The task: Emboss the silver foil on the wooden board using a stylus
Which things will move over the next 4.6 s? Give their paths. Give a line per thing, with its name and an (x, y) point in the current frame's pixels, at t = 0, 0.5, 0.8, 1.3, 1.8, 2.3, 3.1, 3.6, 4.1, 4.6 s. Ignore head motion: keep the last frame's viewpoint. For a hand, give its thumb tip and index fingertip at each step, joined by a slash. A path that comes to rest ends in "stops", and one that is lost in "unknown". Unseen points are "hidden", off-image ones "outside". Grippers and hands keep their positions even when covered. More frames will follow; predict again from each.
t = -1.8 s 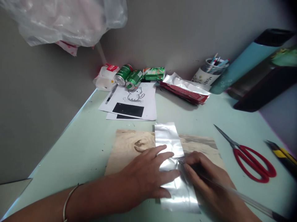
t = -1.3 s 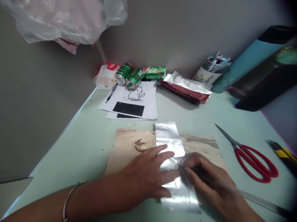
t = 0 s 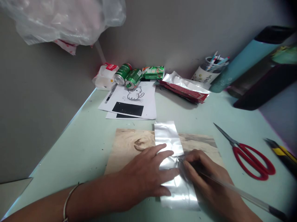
silver foil strip: (174, 162) (174, 162) (174, 162) (174, 162) (174, 161) (168, 154) (162, 149) (167, 155) (169, 161) (169, 159)
clear pen stylus: (228, 187) (231, 185) (229, 187) (229, 186) (248, 181) (188, 193) (204, 187) (224, 188) (222, 172) (211, 167)
left hand: (171, 193)/(177, 171) (173, 195)/(177, 172) (172, 193)/(177, 171) (171, 193)/(178, 171) (174, 201)/(179, 169) (168, 188)/(171, 153) (150, 177)/(156, 156) (154, 166)/(162, 157) (164, 173)/(167, 158) (165, 181)/(166, 156)
right hand: (185, 161)/(187, 168) (187, 163)/(190, 173) (184, 164)/(187, 173) (184, 164)/(187, 171) (202, 160)/(201, 166) (173, 209)/(165, 187) (194, 169)/(182, 160) (203, 166)/(192, 153) (182, 151)/(181, 156) (177, 150)/(178, 157)

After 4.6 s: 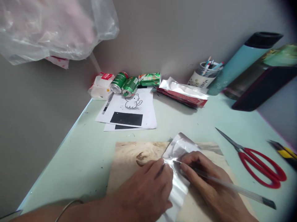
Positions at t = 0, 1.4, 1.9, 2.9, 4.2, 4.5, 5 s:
clear pen stylus: (222, 183) (220, 186) (221, 187) (221, 185) (232, 178) (214, 176) (206, 173)
left hand: (173, 200)/(172, 171) (174, 199)/(171, 172) (174, 199)/(170, 172) (174, 198)/(171, 172) (174, 201)/(169, 176) (174, 199)/(171, 172) (174, 199)/(172, 172)
right hand: (183, 163)/(184, 171) (181, 164)/(183, 171) (181, 167)/(185, 175) (181, 166)/(184, 174) (185, 160)/(189, 169) (178, 161)/(183, 169) (172, 161)/(175, 167)

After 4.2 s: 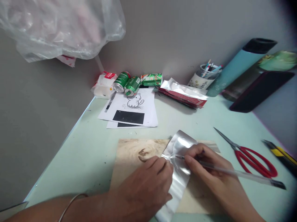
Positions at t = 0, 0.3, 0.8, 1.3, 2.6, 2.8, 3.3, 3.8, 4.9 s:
clear pen stylus: (227, 171) (212, 170) (205, 168) (205, 168) (208, 170) (210, 172) (212, 173) (210, 170) (211, 179)
right hand: (185, 155)/(189, 163) (178, 156)/(183, 165) (173, 157)/(175, 162) (172, 156)/(174, 163) (176, 157)/(179, 164) stops

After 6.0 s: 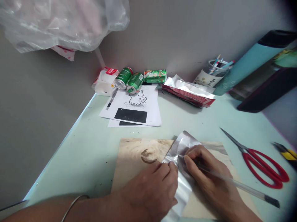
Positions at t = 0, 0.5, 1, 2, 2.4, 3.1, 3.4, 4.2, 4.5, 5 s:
silver foil strip: (180, 172) (180, 172) (180, 175) (172, 162) (172, 166) stops
clear pen stylus: (226, 179) (234, 186) (220, 170) (295, 198) (240, 185) (227, 194) (227, 194) (228, 193) (238, 187) (259, 188)
left hand: (179, 197)/(176, 169) (179, 198)/(175, 171) (173, 207)/(171, 171) (179, 194)/(170, 167) (172, 210)/(179, 178) (175, 215)/(178, 177) (174, 213)/(178, 177) unknown
right hand: (187, 156)/(192, 166) (198, 155)/(190, 149) (199, 153)/(192, 143) (237, 184)/(229, 179) (193, 165)/(196, 173) (183, 171)/(189, 180) (184, 168)/(189, 177) (183, 168)/(189, 176) (188, 163)/(193, 173) (205, 155)/(196, 158)

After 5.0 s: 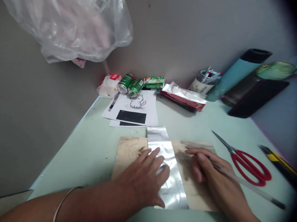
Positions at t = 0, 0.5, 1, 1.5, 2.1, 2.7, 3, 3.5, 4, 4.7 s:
silver foil strip: (167, 163) (168, 170) (162, 166) (163, 167) (163, 167) (163, 164) (157, 159) (155, 157) (161, 168) (166, 160)
clear pen stylus: (236, 178) (227, 181) (235, 166) (226, 186) (228, 195) (225, 187) (212, 198) (199, 198) (213, 178) (223, 175)
left hand: (163, 208)/(166, 169) (161, 164)/(152, 168) (160, 193)/(159, 175) (162, 200)/(161, 172) (164, 197)/(164, 164) (163, 196)/(164, 164) (162, 191)/(159, 153) (162, 186)/(159, 154) (162, 193)/(164, 162) (160, 189)/(168, 176)
right hand: (194, 152)/(187, 155) (195, 157)/(194, 160) (218, 150)/(211, 140) (190, 168)/(181, 172) (196, 164)/(185, 160) (191, 161)/(181, 159) (186, 181)/(183, 167) (189, 178)/(175, 177) (194, 163)/(193, 163) (200, 160)/(207, 166)

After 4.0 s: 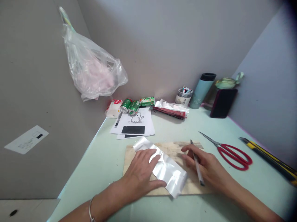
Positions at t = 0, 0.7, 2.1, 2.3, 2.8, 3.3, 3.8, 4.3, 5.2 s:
silver foil strip: (161, 165) (161, 154) (168, 163) (170, 161) (171, 158) (167, 157) stops
clear pen stylus: (197, 163) (201, 157) (202, 151) (197, 143) (220, 145) (196, 160) (196, 160) (197, 160) (199, 160)
left hand: (165, 186)/(161, 158) (157, 170)/(159, 158) (143, 151)/(145, 141) (151, 161)/(156, 150) (170, 182)/(170, 168) (172, 188)/(170, 168) stops
right hand: (182, 154)/(183, 156) (184, 150)/(191, 154) (187, 143)/(191, 146) (184, 140)/(188, 141) (200, 133)/(187, 137) (176, 154)/(179, 161) (176, 154)/(179, 162) (176, 155)/(180, 163) (177, 154)/(180, 161)

